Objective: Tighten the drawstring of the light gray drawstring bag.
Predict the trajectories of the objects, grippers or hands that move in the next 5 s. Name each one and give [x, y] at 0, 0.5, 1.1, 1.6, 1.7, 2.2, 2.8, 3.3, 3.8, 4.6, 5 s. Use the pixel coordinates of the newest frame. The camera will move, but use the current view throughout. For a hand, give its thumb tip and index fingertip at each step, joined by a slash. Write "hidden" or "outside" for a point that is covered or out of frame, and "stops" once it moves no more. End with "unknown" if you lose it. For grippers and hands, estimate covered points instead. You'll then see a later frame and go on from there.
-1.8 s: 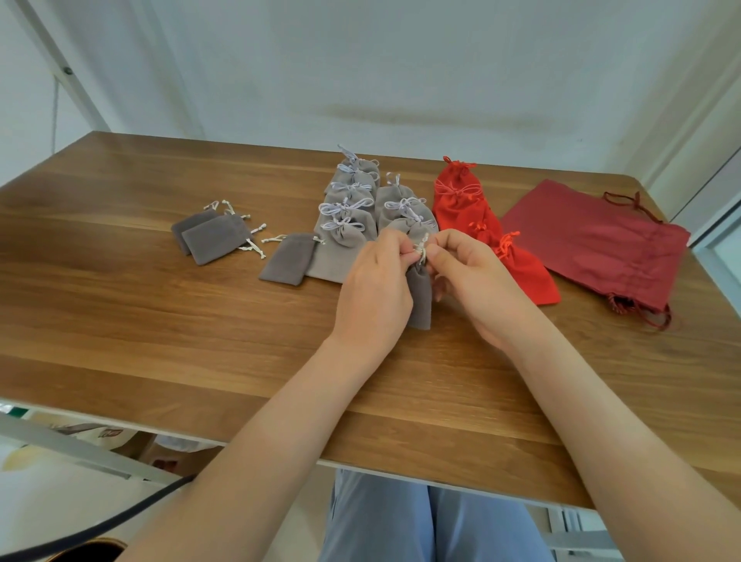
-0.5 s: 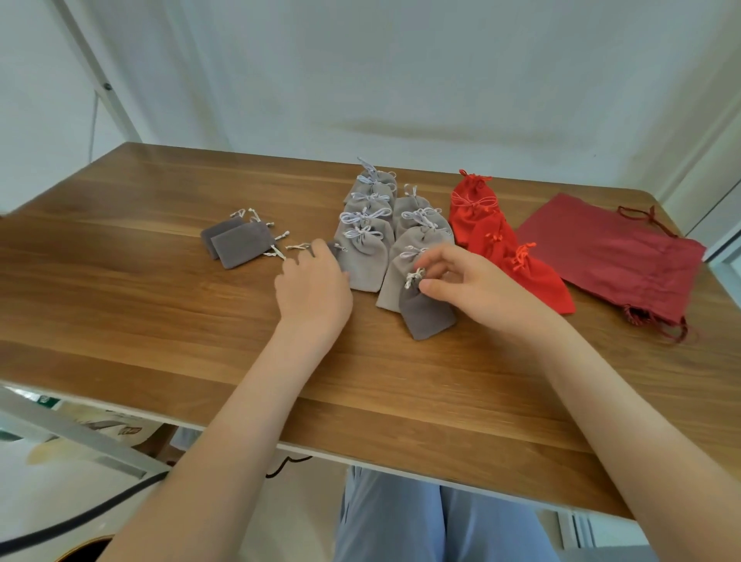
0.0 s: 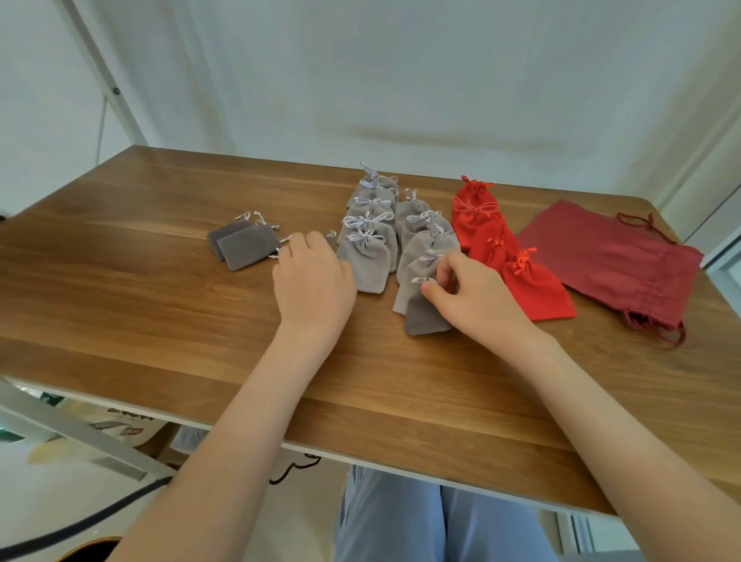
small dark gray velvet pouch: [424, 312] [454, 335] stops
small dark gray velvet pouch: hidden [439, 259] [453, 286] [453, 297] [450, 292] [476, 302] [470, 310] [459, 305] [464, 304] [463, 312] [456, 307]
left hand: [326, 254]/[317, 246] [433, 270]/[429, 271] [427, 250]/[419, 267] [429, 250]/[420, 287] [420, 251]/[413, 286] [451, 251]/[455, 278] [462, 248]/[452, 247] [449, 249]/[446, 255] [454, 259]/[458, 261] [468, 272]/[474, 276] [445, 261]/[448, 282]
right hand: [425, 282]/[442, 289] [440, 230]/[425, 230] [463, 251]/[447, 241] [481, 271]/[466, 257] [498, 271]/[485, 258] [480, 261]/[470, 250] [463, 267]/[455, 268] [454, 268]/[451, 271] [459, 253]/[459, 249] [462, 259]/[460, 256] [453, 258]/[442, 239]

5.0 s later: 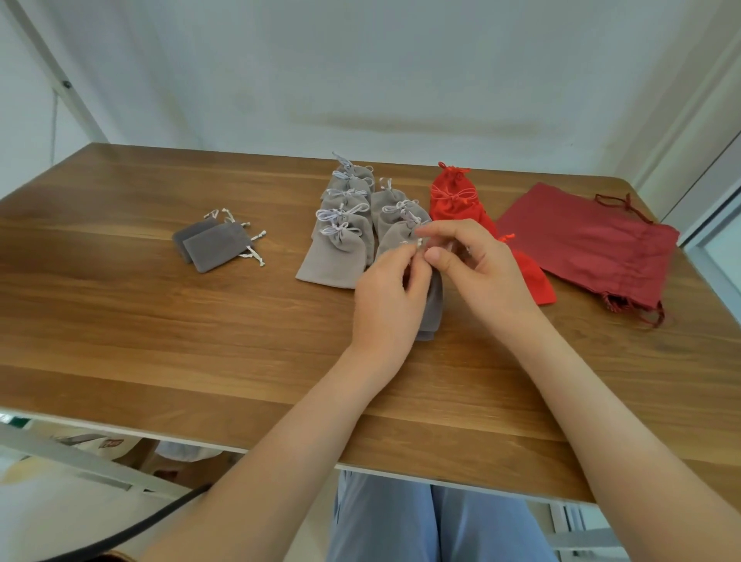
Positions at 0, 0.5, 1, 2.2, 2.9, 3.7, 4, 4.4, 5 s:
small dark gray velvet pouch: [432, 301] [423, 282] [426, 298] [441, 316] [445, 306] [448, 313] [446, 312] [439, 303] [438, 322]
left hand: [420, 252]/[424, 275] [421, 238]/[444, 243] [413, 238]/[434, 251] [436, 264]/[445, 261] [426, 253]/[437, 252] [426, 256]/[437, 264] [428, 257]/[439, 267] [430, 253]/[439, 257] [441, 263]/[447, 258]
right hand: [429, 249]/[416, 230] [428, 262]/[430, 276] [443, 253]/[451, 277] [442, 270]/[437, 255] [437, 259]/[436, 251] [441, 257]/[436, 255] [443, 256]/[439, 256] [447, 251]/[438, 251] [438, 282]/[433, 283]

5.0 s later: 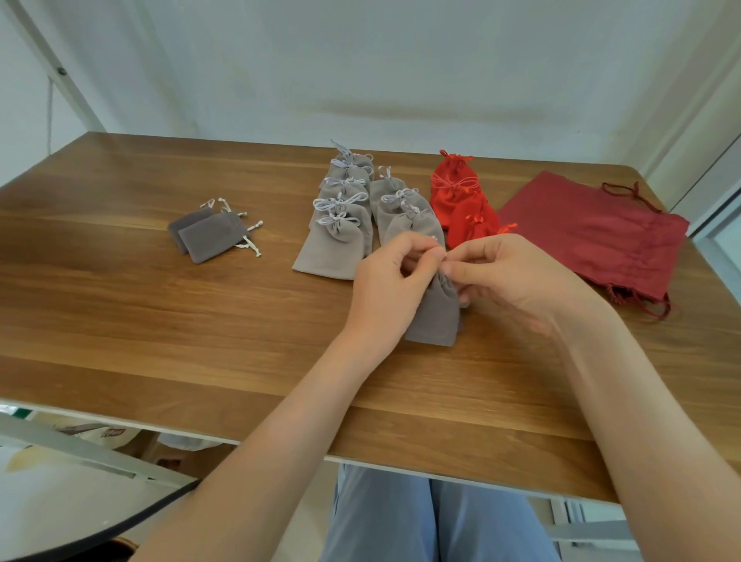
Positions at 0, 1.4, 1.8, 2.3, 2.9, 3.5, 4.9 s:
small dark gray velvet pouch: [437, 313] [460, 308] [453, 315] [446, 310] [444, 305] [433, 298] [437, 298]
left hand: [440, 252]/[445, 248] [429, 261]/[433, 253] [437, 262]/[436, 239] [429, 254]/[430, 228] [422, 250]/[421, 227] [410, 241]/[408, 247] [412, 245]/[409, 247]
right hand: [437, 272]/[432, 273] [451, 250]/[430, 258] [440, 265]/[425, 263] [434, 260]/[424, 254] [430, 252]/[421, 251] [425, 250]/[418, 251] [432, 247]/[426, 252]

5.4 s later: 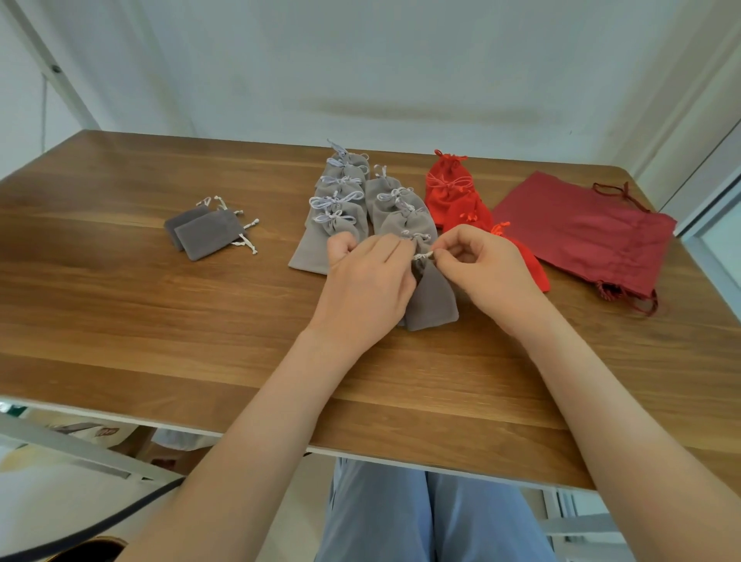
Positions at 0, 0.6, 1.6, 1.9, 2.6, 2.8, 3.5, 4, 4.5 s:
small dark gray velvet pouch: [431, 297] [396, 297] [408, 322] stops
small dark gray velvet pouch: [208, 234] [208, 234] [208, 234] [201, 229] [269, 224] [318, 247] [414, 276] [414, 264] [427, 268]
left hand: [398, 256]/[401, 269] [391, 255]/[387, 267] [297, 253]/[305, 240] [234, 246]/[226, 220] [239, 210]/[250, 214] [289, 223]/[289, 204] [349, 228]/[355, 256] [388, 186]/[401, 219] [405, 186]/[409, 214]
right hand: [434, 254]/[428, 255] [413, 280]/[414, 269] [391, 257]/[394, 224] [318, 256]/[315, 233] [310, 200]/[318, 155] [355, 210]/[339, 226] [467, 238]/[449, 247] [454, 214]/[415, 196] [421, 223]/[415, 227]

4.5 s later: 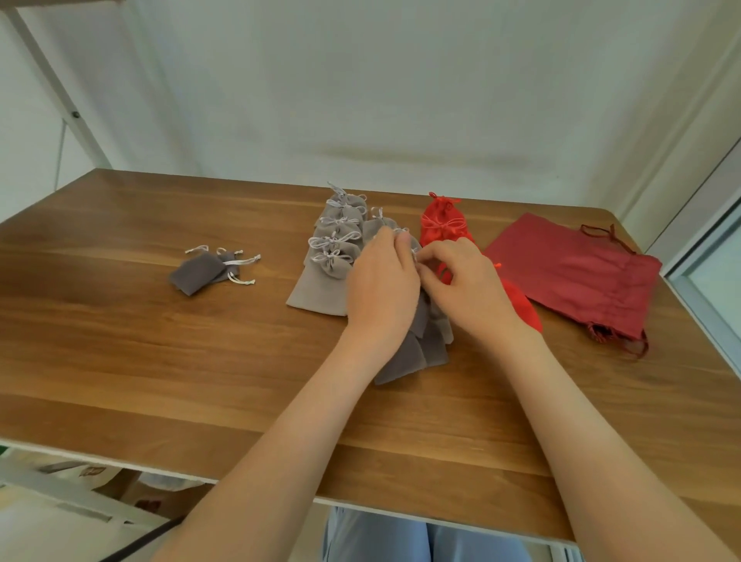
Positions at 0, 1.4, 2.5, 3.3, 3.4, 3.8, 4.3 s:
small dark gray velvet pouch: [421, 311] [445, 303] [447, 312] [449, 305] [451, 304] [456, 309] [454, 315]
left hand: [400, 231]/[404, 257] [415, 250]/[424, 271] [440, 265]/[451, 279] [432, 261]/[437, 259] [434, 262]/[438, 261] [442, 271]/[446, 285] [446, 278]/[444, 285]
right hand: [416, 265]/[410, 270] [423, 252]/[426, 249] [443, 248]/[442, 258] [445, 256]/[430, 251] [445, 256]/[431, 254] [448, 258]/[438, 261] [447, 265]/[434, 266]

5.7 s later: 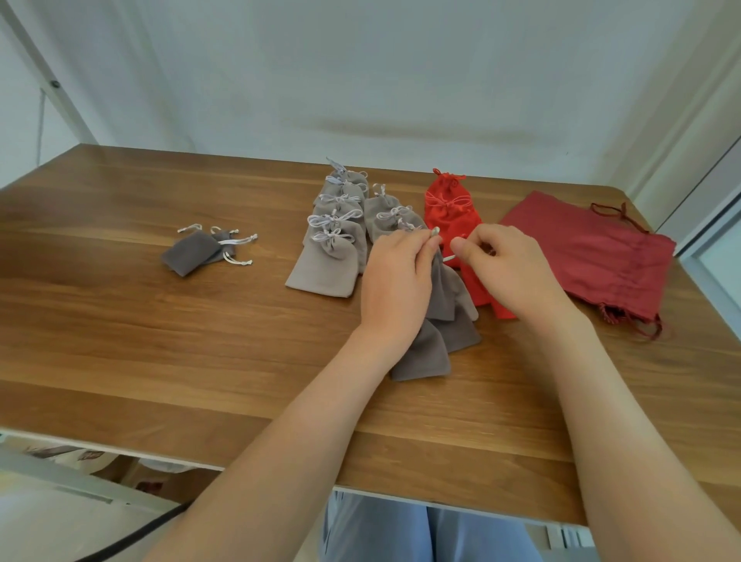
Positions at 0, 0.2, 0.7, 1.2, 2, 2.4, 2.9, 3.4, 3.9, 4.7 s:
small dark gray velvet pouch: [441, 292] [442, 294] [446, 300] [447, 289] [439, 287] [443, 291] [445, 287] [458, 287] [444, 289] [478, 283]
left hand: [431, 236]/[436, 233] [427, 242]/[431, 244] [430, 245]/[436, 262] [426, 231]/[428, 214] [429, 234]/[438, 227] [430, 231]/[436, 236] [430, 231]/[439, 238] [443, 242]/[462, 246] [434, 229]/[439, 232] [447, 234]/[459, 231]
right hand: [451, 236]/[463, 262] [449, 241]/[444, 254] [461, 240]/[461, 246] [439, 241]/[425, 241] [442, 239]/[429, 233] [438, 239]/[430, 233] [447, 237]/[443, 236] [458, 241]/[450, 240] [437, 242]/[427, 247] [445, 239]/[434, 259]

